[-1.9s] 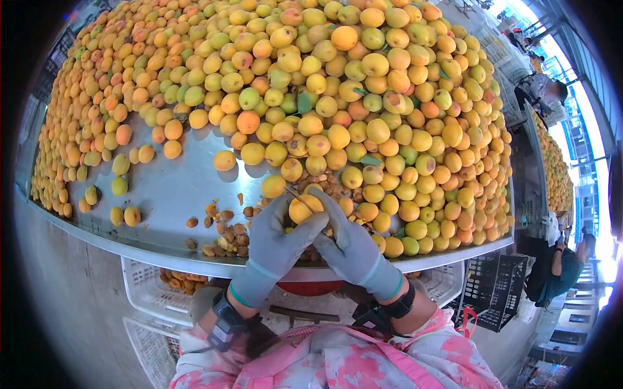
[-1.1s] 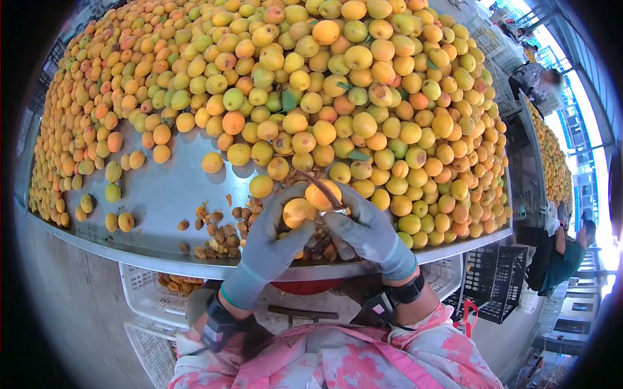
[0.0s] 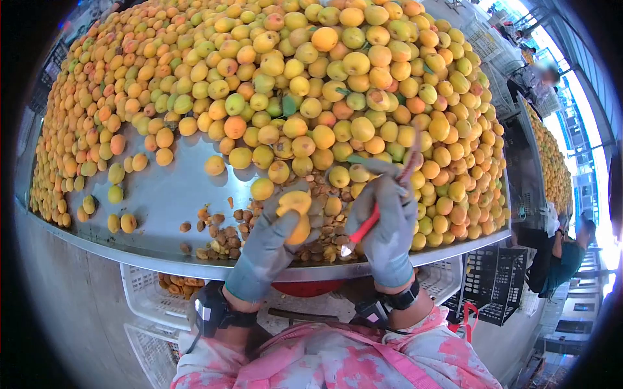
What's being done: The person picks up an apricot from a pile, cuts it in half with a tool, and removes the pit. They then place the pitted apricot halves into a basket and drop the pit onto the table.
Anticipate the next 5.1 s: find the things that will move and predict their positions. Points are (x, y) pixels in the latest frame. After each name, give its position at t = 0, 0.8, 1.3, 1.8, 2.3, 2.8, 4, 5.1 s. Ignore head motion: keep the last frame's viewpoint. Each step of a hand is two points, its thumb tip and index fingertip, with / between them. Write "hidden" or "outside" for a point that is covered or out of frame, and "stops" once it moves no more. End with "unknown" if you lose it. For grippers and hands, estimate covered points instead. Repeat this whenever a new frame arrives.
red-handled pitting knife: (387, 197) (414, 189) (410, 188) (418, 188) (411, 195) (398, 176) (375, 195) (335, 198)
orange-yellow apricot: (295, 213) (315, 219) (315, 221) (323, 227) (325, 231) (329, 240) (325, 260) (257, 215)
left hand: (284, 210)/(303, 188) (335, 235)/(320, 198) (321, 225)/(315, 197) (318, 221)/(323, 200) (332, 236)/(332, 210) (335, 245)/(338, 223) (331, 243)/(339, 230) (238, 194)/(262, 184)
right hand: (381, 179)/(369, 162) (413, 173)/(404, 155) (417, 162)/(403, 153) (419, 167)/(407, 156) (402, 174)/(391, 158) (383, 166)/(364, 173) (357, 207)/(343, 191) (321, 188)/(313, 186)

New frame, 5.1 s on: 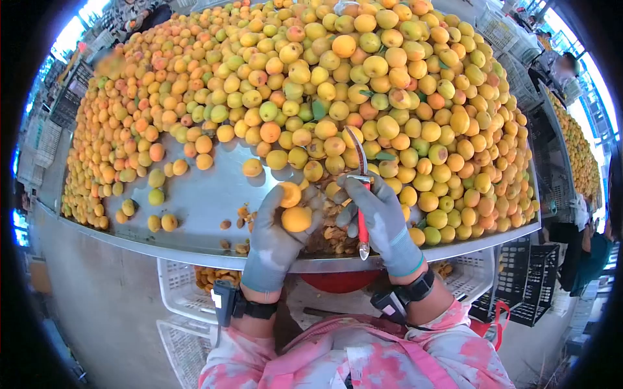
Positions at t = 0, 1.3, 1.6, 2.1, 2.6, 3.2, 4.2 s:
red-handled pitting knife: (363, 190) (433, 169) (431, 170) (378, 177) (360, 188) (370, 184) (342, 196)
yellow apricot: hidden hidden hidden (343, 184) (343, 184) (342, 185) (323, 183)
left hand: (275, 189)/(297, 180) (362, 141)/(352, 116) (366, 173)/(353, 151) (304, 166)/(303, 156) (302, 171)/(306, 161) (335, 189)/(335, 161) (301, 172)/(331, 166)
right hand: (350, 180)/(343, 180) (434, 153)/(418, 154) (429, 154)/(414, 155) (375, 192)/(379, 177) (357, 204)/(362, 161) (350, 195)/(361, 151) (340, 215)/(349, 176)

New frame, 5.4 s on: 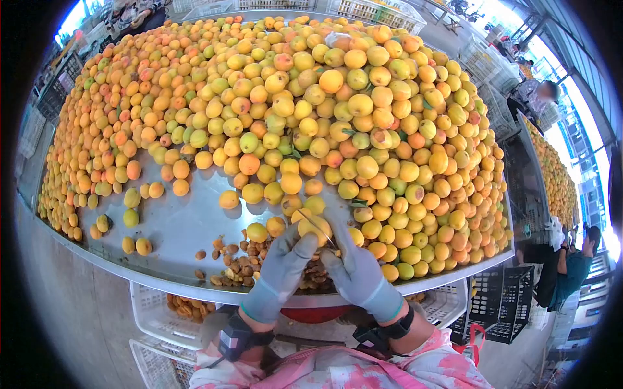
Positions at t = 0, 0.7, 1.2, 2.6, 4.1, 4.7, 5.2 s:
red-handled pitting knife: (329, 241) (324, 241) (327, 243) (318, 237) (330, 254) stops
yellow apricot: (314, 230) (311, 235) (310, 233) (303, 230) (311, 247) (314, 244) (318, 246)
left hand: (311, 238)/(316, 218) (315, 245)/(310, 217) (315, 241)/(311, 214) (320, 242)/(304, 215) (331, 259)/(322, 237) (322, 260)/(317, 229) (315, 259)/(318, 232)
right hand: (323, 257)/(337, 209) (317, 259)/(328, 217) (322, 259)/(332, 213) (315, 257)/(327, 209) (326, 273)/(323, 222) (318, 267)/(321, 215) (320, 269)/(322, 218)

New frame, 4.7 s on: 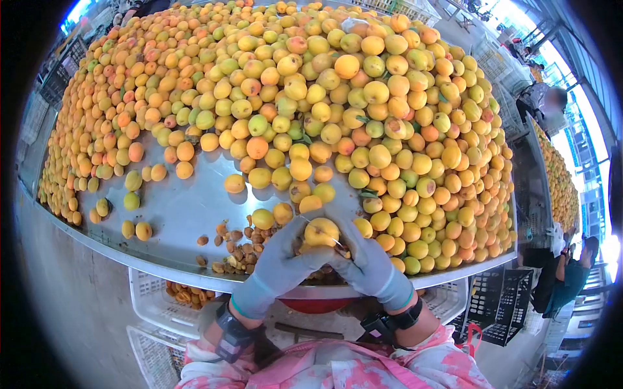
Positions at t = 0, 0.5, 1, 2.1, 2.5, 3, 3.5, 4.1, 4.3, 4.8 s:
red-handled pitting knife: (337, 243) (340, 245) (340, 249) (326, 242) (325, 252) (330, 272) (345, 264) (362, 249) (368, 247) (369, 254)
yellow apricot: (321, 233) (325, 236) (324, 240) (314, 232) (315, 242) (325, 265) (326, 253) (337, 234) (341, 234) (343, 242)
left hand: (333, 252)/(328, 218) (326, 250)/(330, 221) (335, 263)/(323, 221) (335, 245)/(322, 218) (340, 255)/(323, 229) (339, 279)/(338, 252) (341, 267)/(339, 239) (335, 241)/(339, 222) (343, 245)/(338, 219) (347, 259)/(337, 226)
right hand: (328, 259)/(334, 203) (330, 260)/(335, 206) (330, 263)/(332, 210) (322, 261)/(328, 208) (320, 272)/(312, 216) (329, 291)/(312, 242) (335, 277)/(318, 230) (343, 256)/(336, 217) (350, 255)/(341, 217) (352, 263)/(343, 227)

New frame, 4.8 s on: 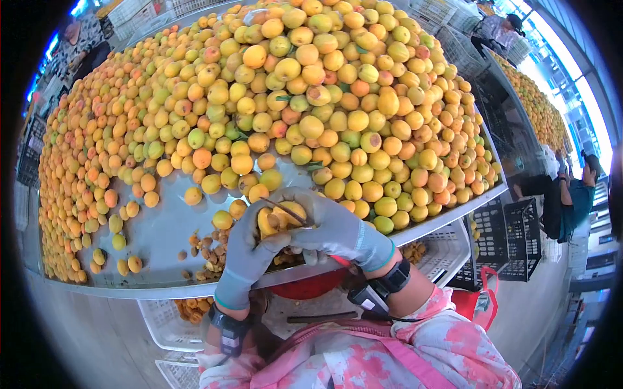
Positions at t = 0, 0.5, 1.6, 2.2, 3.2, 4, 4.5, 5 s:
red-handled pitting knife: (305, 225) (337, 227) (444, 257) (423, 209) (297, 190) (358, 183) (312, 191) (295, 186)
yellow apricot: (278, 219) (242, 212) (267, 213) (281, 223) hidden (288, 227) (279, 232) (289, 238)
yellow apricot half: (290, 214) (321, 209) (442, 236) hidden hidden hidden hidden hidden
left hand: (289, 235)/(276, 206) (259, 224)/(240, 192) (281, 223)/(265, 191) (300, 230)/(290, 206) (283, 241)/(280, 228) (311, 231)/(299, 216) (301, 232)/(286, 213) (285, 227)/(283, 208)
right hand: (284, 237)/(275, 204) (320, 242)/(304, 201) (426, 252)/(442, 213) (402, 193)/(433, 143) (288, 191)/(288, 188) (318, 185)/(311, 178) (271, 209)/(274, 197) (291, 163)/(286, 194)

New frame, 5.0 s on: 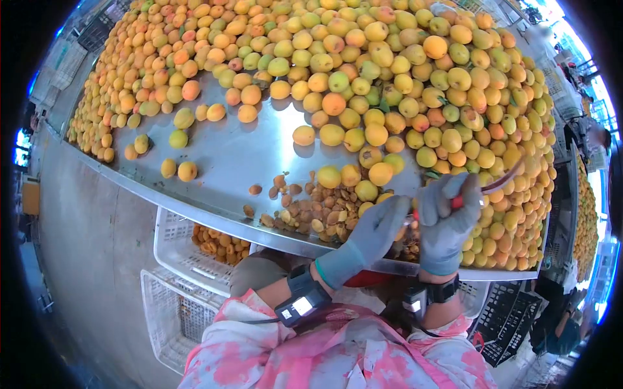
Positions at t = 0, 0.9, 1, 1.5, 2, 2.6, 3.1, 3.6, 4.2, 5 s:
red-handled pitting knife: (467, 197) (443, 206) (441, 216) (497, 199) (488, 202) (481, 203) (501, 222) (429, 192) (419, 196) (407, 190)
yellow apricot: (400, 231) (379, 245) (378, 250) (416, 224) (410, 220) (394, 224) (405, 218) (398, 191) (376, 178) hidden
left hand: (404, 220)/(407, 200) (386, 245)/(392, 224) (379, 256)/(395, 232) (415, 216)/(423, 212) (419, 219)/(419, 204) (402, 231)/(399, 192) (393, 209)/(418, 214) (411, 209)/(408, 168) (371, 172)/(381, 164) (201, 237)/(191, 213)
right hand: (475, 176)/(453, 198) (407, 215)/(408, 209) (409, 226)/(413, 220) (505, 182)/(484, 191) (489, 180)/(464, 189) (481, 180)/(455, 209) (476, 210)/(464, 192) (415, 181)/(411, 170) (401, 198)/(398, 174) (394, 192)/(399, 178)

